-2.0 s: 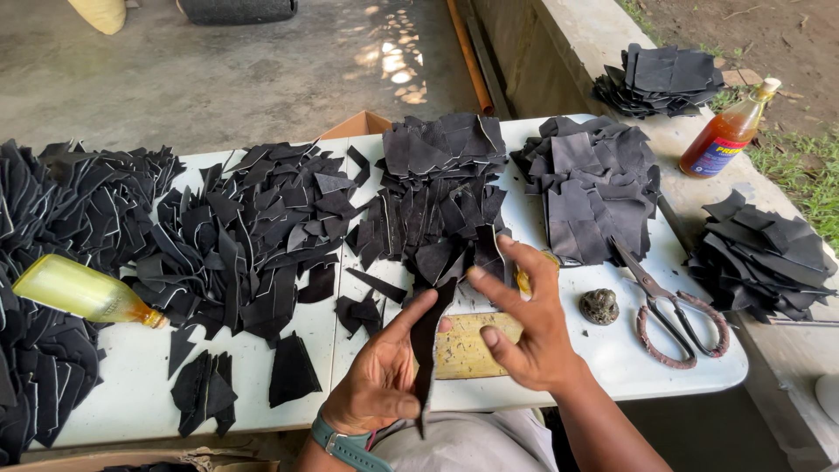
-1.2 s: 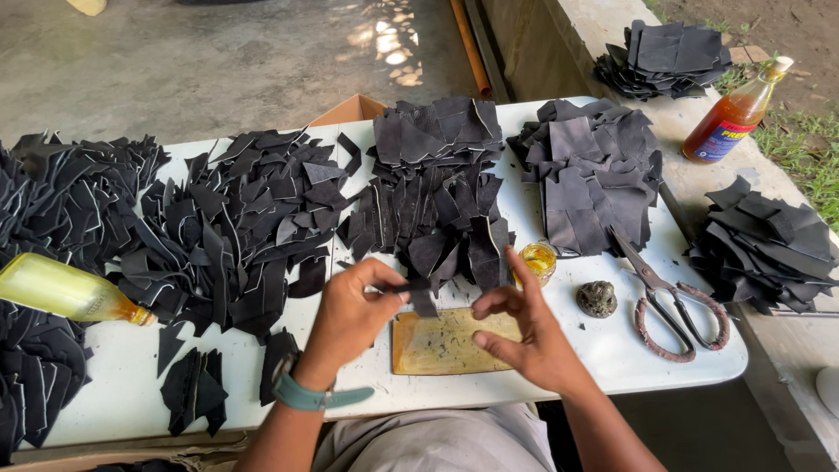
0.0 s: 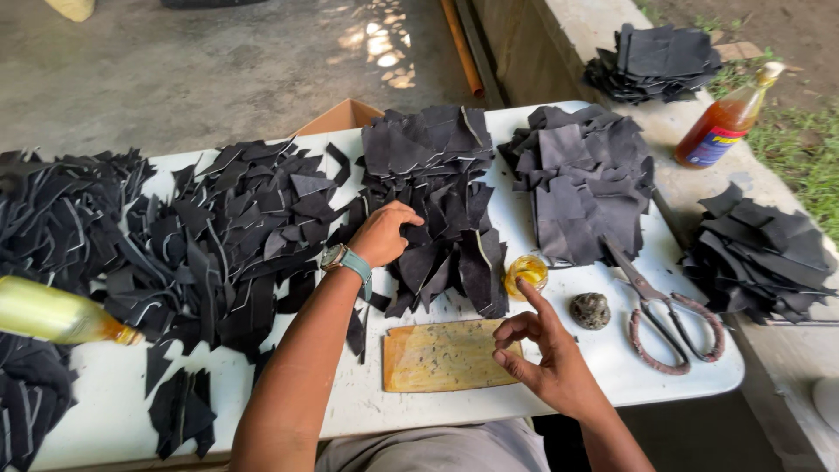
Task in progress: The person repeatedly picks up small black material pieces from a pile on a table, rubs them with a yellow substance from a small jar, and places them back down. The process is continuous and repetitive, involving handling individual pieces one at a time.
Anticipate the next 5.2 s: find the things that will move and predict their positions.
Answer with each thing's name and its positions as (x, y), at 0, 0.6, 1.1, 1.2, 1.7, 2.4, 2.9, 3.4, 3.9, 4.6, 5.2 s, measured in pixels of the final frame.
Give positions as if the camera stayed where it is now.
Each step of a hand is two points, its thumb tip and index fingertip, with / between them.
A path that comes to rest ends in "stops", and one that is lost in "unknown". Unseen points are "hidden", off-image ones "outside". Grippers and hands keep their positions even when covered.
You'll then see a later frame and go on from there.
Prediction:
long curved black material piece: hidden hidden hidden hidden (305, 246) (361, 316) (365, 318) (384, 326) (414, 344) (435, 369) (429, 370)
left hand: (406, 241)/(421, 224) (309, 224)/(299, 221) (333, 220)/(324, 232) (343, 221)/(328, 231) (314, 245)/(305, 244) (343, 344)/(377, 335) (361, 305)/(353, 294) (386, 319)/(398, 293) (412, 328)/(421, 292) (432, 350)/(443, 303) (422, 340)/(429, 289)
right hand: (498, 359)/(521, 283) (488, 376)/(490, 295) (498, 374)/(494, 296) (492, 375)/(489, 298) (499, 363)/(500, 292) (554, 290)/(549, 254) (539, 297)/(532, 275) (551, 296)/(548, 262) (578, 322)/(573, 282) (484, 362)/(462, 314) (476, 393)/(442, 345)

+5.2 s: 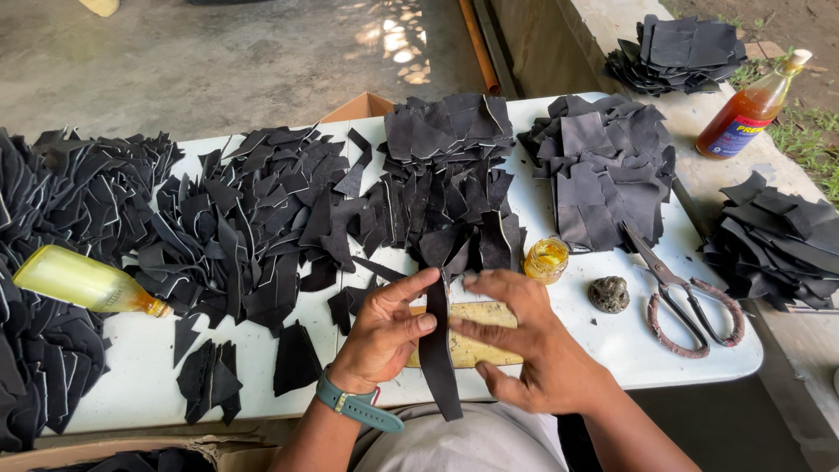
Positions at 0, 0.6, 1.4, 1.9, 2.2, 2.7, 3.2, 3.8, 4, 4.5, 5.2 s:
long curved black material piece: (438, 351) (444, 325) (429, 303) (433, 306) (410, 290) (417, 282) (426, 280) (443, 276) (441, 278) (443, 278) (438, 272)
left hand: (431, 322)/(437, 274) (432, 307)/(433, 285) (425, 316)/(429, 286) (427, 319)/(431, 289) (410, 321)/(408, 280) (426, 313)/(420, 282) (424, 319)/(422, 279) (438, 331)/(436, 273) (435, 332)/(434, 275) (440, 326)/(438, 276) (435, 319)/(431, 269)
right hand: (485, 371)/(451, 322) (459, 355)/(482, 278) (471, 374)/(452, 317) (459, 370)/(442, 324) (468, 380)/(449, 338) (470, 365)/(445, 317) (554, 275)/(546, 257) (489, 391)/(459, 334) (514, 297)/(503, 256) (551, 284)/(536, 263) (573, 302)/(552, 267)

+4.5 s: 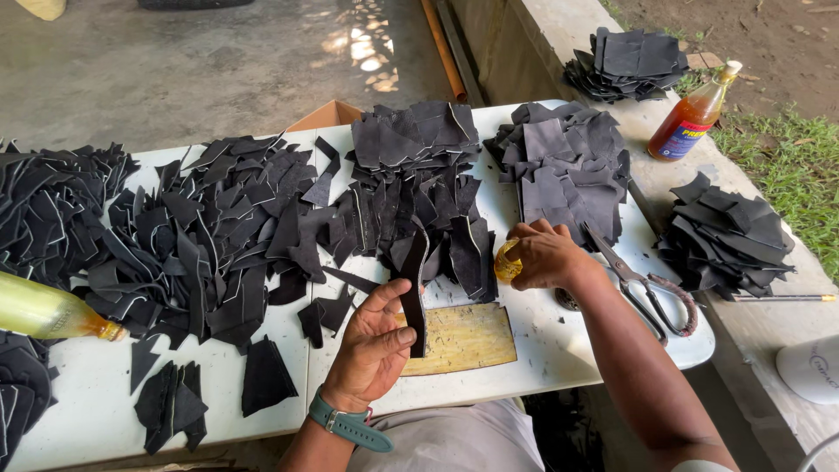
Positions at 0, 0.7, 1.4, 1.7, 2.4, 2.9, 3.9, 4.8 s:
long curved black material piece: (414, 286) (409, 280) (420, 288) (414, 289) (406, 306) (396, 296) (409, 294) (417, 292)
left hand: (412, 334)/(409, 284) (407, 328)/(403, 278) (416, 334)/(415, 279) (410, 333)/(408, 278) (403, 342)/(401, 304) (396, 332)/(391, 298) (405, 323)/(402, 291) (416, 321)/(412, 286)
right hand: (519, 289)/(504, 269) (540, 306)/(520, 273) (463, 351)/(433, 325) (455, 384)/(422, 359) (453, 348)/(432, 321) (523, 272)/(520, 252) (521, 290)/(511, 267) (463, 376)/(431, 339)

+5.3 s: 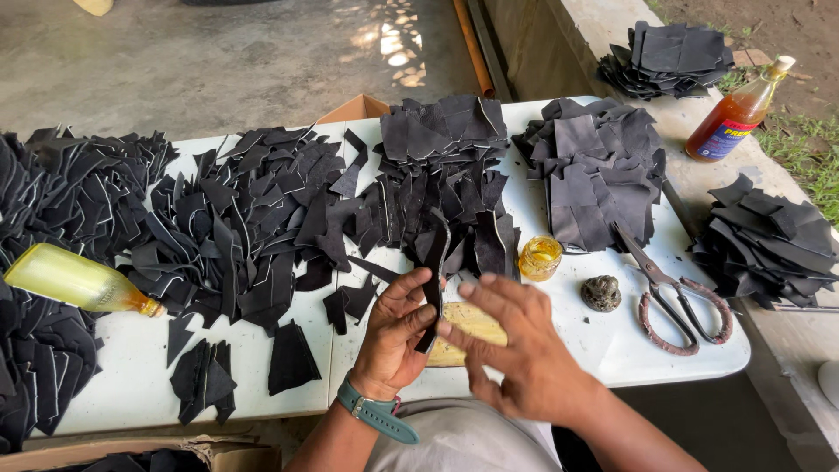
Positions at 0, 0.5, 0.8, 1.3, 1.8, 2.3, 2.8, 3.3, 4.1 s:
long curved black material piece: (434, 282) (428, 299) (430, 317) (415, 290) (416, 285) (410, 303) (430, 359) (428, 343) (465, 309)
left hand: (430, 311)/(429, 274) (422, 313)/(424, 288) (428, 325)/(429, 292) (423, 330)/(415, 280) (425, 321)/(416, 274) (402, 303)/(402, 283) (429, 359)/(433, 293) (426, 350)/(422, 291) (452, 361)/(442, 332)
right hand: (475, 357)/(444, 328) (477, 375)/(453, 343) (480, 335)/(451, 301) (478, 369)/(453, 336) (474, 343)/(443, 308) (479, 392)/(440, 375) (479, 320)/(445, 292) (470, 307)/(474, 246) (478, 309)/(506, 236)

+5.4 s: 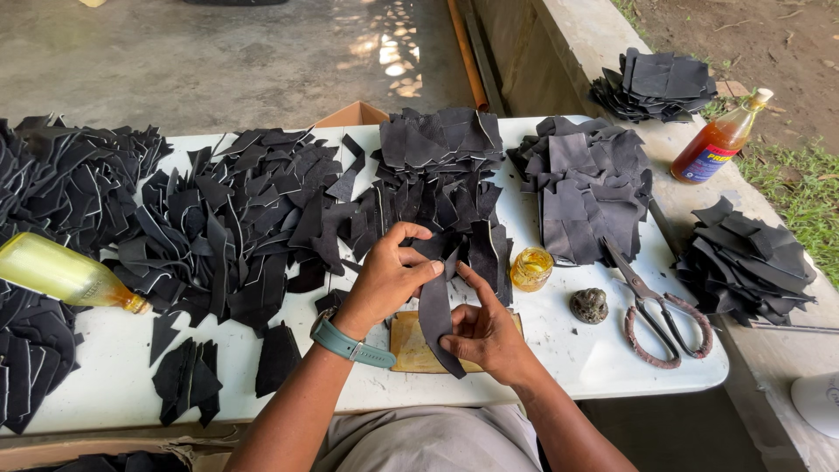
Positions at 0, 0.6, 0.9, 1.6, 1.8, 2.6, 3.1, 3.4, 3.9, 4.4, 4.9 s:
small jar of yellow glue: (530, 270) (530, 270) (530, 270) (530, 270) (530, 270) (530, 270) (530, 270) (530, 270) (543, 257) (533, 268) (526, 272)
long curved black material piece: (435, 312) (397, 304) (390, 276) (415, 306) (420, 304) (469, 258) (473, 266) stops
tapered triangular black material piece: hidden hidden hidden hidden hidden hidden hidden hidden (295, 213) (386, 250) (383, 272)
left hand: (439, 266)/(430, 236) (381, 270)/(378, 268) (368, 238)/(370, 242) (414, 253)/(413, 263) (415, 250)/(415, 260) (475, 289)/(475, 282) (530, 357)/(549, 333) (366, 242)/(363, 222) (307, 212)/(293, 212) (373, 255)/(347, 213) (376, 263)/(353, 219)
right hand: (445, 347)/(460, 267) (469, 346)/(485, 280) (469, 353)/(481, 292) (427, 357)/(449, 283) (431, 358)/(452, 283) (512, 320)/(534, 270) (564, 293)/(590, 244) (543, 310)/(566, 256) (561, 280)/(561, 248) (536, 295)/(533, 270) (531, 299)/(528, 274)

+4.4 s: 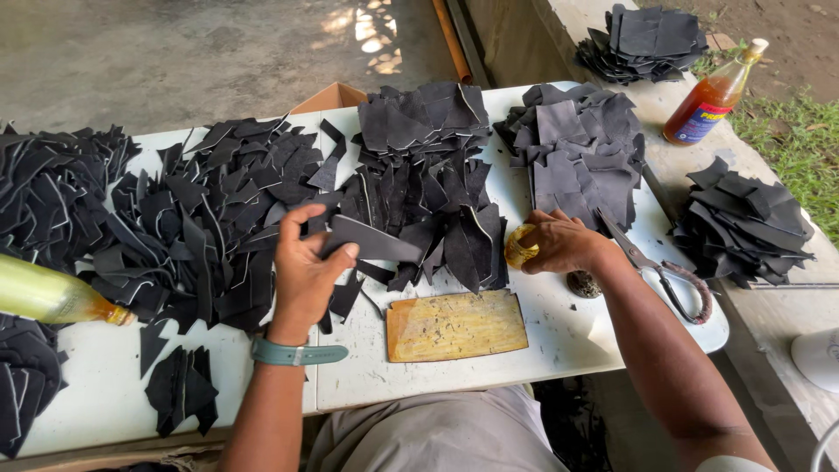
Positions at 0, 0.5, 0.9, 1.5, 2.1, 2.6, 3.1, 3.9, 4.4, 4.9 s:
tapered triangular black material piece: (367, 241) (366, 264) (373, 271) (401, 296) (434, 324) (427, 320) (421, 319) (425, 299) (415, 294) (420, 300)
left hand: (354, 248)/(323, 206) (358, 256)/(330, 211) (364, 264)/(350, 225) (404, 286)/(405, 257) (435, 312)/(441, 272) (427, 307)/(431, 266) (420, 305)/(423, 265) (428, 313)/(429, 281) (418, 315)/(420, 276) (416, 324)/(417, 272)
right hand: (525, 274)/(521, 249) (521, 278)/(516, 253) (523, 277)/(518, 248) (600, 268)/(597, 217) (494, 341)/(467, 273) (483, 363)/(450, 320) (465, 363)/(436, 320) (538, 274)/(518, 254) (535, 272)/(523, 238) (498, 376)/(456, 309)

